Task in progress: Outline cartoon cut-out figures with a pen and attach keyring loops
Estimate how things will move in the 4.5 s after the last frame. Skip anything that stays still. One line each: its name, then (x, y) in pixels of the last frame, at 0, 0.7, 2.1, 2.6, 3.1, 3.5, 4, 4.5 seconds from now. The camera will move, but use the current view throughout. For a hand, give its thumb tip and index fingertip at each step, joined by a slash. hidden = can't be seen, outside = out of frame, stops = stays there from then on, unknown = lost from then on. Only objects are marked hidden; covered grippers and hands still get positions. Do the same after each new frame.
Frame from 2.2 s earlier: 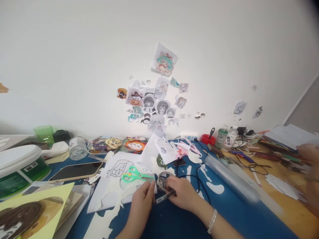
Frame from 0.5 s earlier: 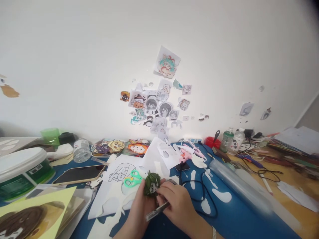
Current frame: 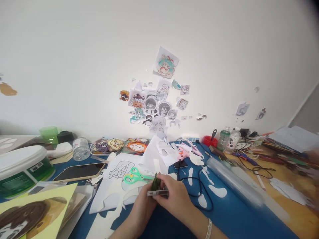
silver pen-like craft tool: (158, 193) (167, 180) (171, 174) (175, 169) (179, 166) (183, 165) (187, 163) (175, 170)
green-haired cartoon head cut-out: (156, 185) (161, 186) (158, 184) (154, 182) (153, 181) (153, 180) (150, 183) (146, 184)
green hair fringe cut-out: hidden hidden (165, 180) (167, 179) (169, 176) (173, 174) (176, 172) (167, 184)
left hand: (157, 180)/(163, 178) (162, 186)/(164, 176) (156, 180)/(159, 178) (149, 177)/(157, 174) (149, 177)/(155, 178) (150, 178)/(154, 177) (145, 178)/(147, 172) (161, 188)/(162, 187)
right hand: (158, 196)/(155, 180) (166, 186)/(161, 176) (171, 184)/(164, 177) (173, 180)/(168, 172) (177, 176)/(171, 170) (180, 172)/(173, 168) (184, 170)/(177, 165) (173, 185)/(165, 179)

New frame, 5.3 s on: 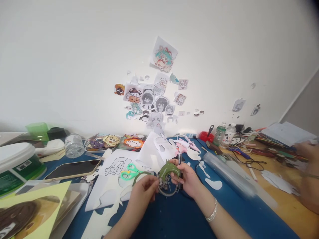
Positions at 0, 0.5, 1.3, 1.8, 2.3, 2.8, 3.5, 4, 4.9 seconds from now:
silver pen-like craft tool: (179, 161) (176, 164) (162, 191) (160, 194) (156, 201) (161, 195) (187, 163) (183, 161) (179, 171)
green hair fringe cut-out: (169, 170) (163, 175) (160, 172) (160, 172) (159, 172) (160, 171) (154, 168) (151, 164) (162, 174)
left hand: (161, 179)/(157, 181) (157, 172)/(166, 184) (157, 173)/(163, 180) (159, 174)/(165, 173) (159, 175)/(163, 182) (162, 177)/(163, 181) (153, 173)/(155, 177) (149, 170)/(152, 175) (157, 180)/(159, 177)
right hand: (178, 167)/(170, 163) (169, 173)/(163, 169) (160, 179)/(161, 181) (162, 181)/(161, 182) (164, 182)/(160, 186) (165, 179)/(160, 183) (179, 163)/(178, 166) (179, 160)/(185, 167) (168, 171)/(163, 167)

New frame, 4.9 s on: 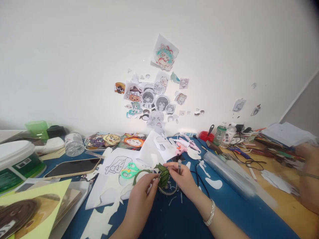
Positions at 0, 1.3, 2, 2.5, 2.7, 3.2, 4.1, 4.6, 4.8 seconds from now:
silver pen-like craft tool: (179, 170) (167, 177) (161, 184) (163, 184) (165, 179) (167, 176) (174, 166) (192, 156) (190, 155)
green-haired cartoon head cut-out: (143, 178) (147, 180) (158, 179) (159, 182) (159, 183) (157, 182) (158, 179) (154, 177) (154, 179)
green hair fringe cut-out: (162, 173) hidden hidden hidden hidden hidden (174, 183) stops
white oval backing paper: hidden hidden hidden hidden hidden (158, 178) (163, 173) (177, 159) (173, 160)
left hand: (157, 179)/(159, 176) (144, 191)/(142, 172) (157, 185)/(153, 171) (157, 186)/(153, 178) (153, 189)/(153, 177) (151, 186)/(153, 172) (152, 183)/(153, 172) (147, 183)/(149, 170) (149, 182)/(149, 171)
right hand: (169, 170)/(163, 166) (171, 179)/(161, 174) (158, 189)/(158, 183) (168, 186)/(163, 185) (169, 183)/(166, 183) (166, 180)/(166, 183) (171, 169)/(173, 174) (184, 154)/(185, 159) (181, 154)/(181, 160)

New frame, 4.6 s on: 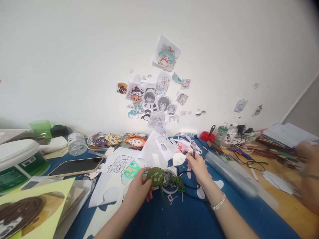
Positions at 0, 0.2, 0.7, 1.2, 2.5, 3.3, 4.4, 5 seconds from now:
silver pen-like craft tool: (194, 156) (192, 155) (180, 161) (162, 190) (165, 187) (170, 179) (166, 185) (168, 179)
white oval backing paper: (179, 159) (175, 159) (174, 167) stops
left hand: (149, 182)/(151, 169) (151, 181)/(151, 170) (150, 176)/(151, 167) (157, 184)/(157, 171) (158, 179)/(157, 171) (158, 179)/(158, 170) (162, 179)/(156, 170) (163, 179)/(159, 171)
right hand: (185, 154)/(186, 158) (183, 154)/(183, 160) (182, 165)/(178, 162) (165, 185)/(161, 188) (167, 175)/(164, 180) (171, 170)/(169, 175) (164, 176)/(159, 177) (167, 174)/(165, 180)

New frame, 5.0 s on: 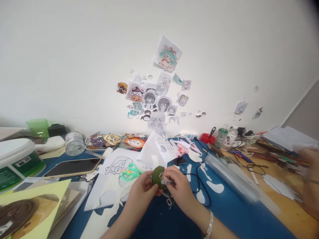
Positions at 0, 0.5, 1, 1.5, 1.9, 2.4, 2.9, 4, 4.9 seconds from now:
silver pen-like craft tool: (167, 182) (166, 187) (165, 182) (183, 165) (171, 174) (166, 187) (162, 195) stops
green-haired cartoon head cut-out: (159, 176) (160, 178) (160, 180) (154, 175) (151, 173) (156, 175) (156, 176) (153, 183) (153, 179)
left hand: (162, 183)/(158, 173) (162, 185)/(160, 177) (159, 186)/(158, 178) (152, 180)/(150, 174) (150, 175)/(147, 173) (159, 182)/(153, 176) (159, 186)/(156, 178) (158, 190)/(155, 195) (155, 188)/(154, 191)
right hand: (167, 177)/(164, 183) (164, 180)/(163, 175) (170, 184)/(166, 183) (179, 161)/(177, 165) (173, 174)/(165, 172) (164, 180)/(160, 180) (165, 181)/(161, 185) (164, 185)/(158, 188) (163, 182)/(159, 183)

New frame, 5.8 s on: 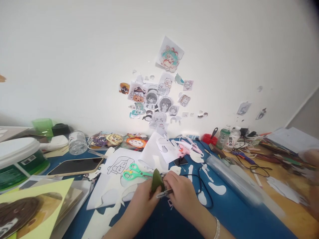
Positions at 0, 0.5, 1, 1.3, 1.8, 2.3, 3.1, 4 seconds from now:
silver pen-like craft tool: (164, 193) (188, 164) (188, 163) (189, 161) (182, 169) (186, 165) (180, 171) (181, 187)
green-haired cartoon head cut-out: (157, 181) (155, 175) (153, 174) (152, 174) (158, 178) (159, 179) (159, 188) (156, 187)
left hand: (160, 186)/(159, 193) (159, 180)/(158, 186) (156, 179)/(154, 176) (156, 178)/(153, 175) (163, 182)/(160, 181) (156, 171)/(159, 182) (159, 181)/(154, 192) (174, 198)/(173, 206)
right hand: (168, 182)/(166, 186) (182, 161)/(181, 168) (182, 161)/(181, 165) (187, 161)/(184, 156) (177, 165)/(175, 168) (180, 162)/(179, 165) (169, 170)/(162, 180) (175, 185)/(168, 199)

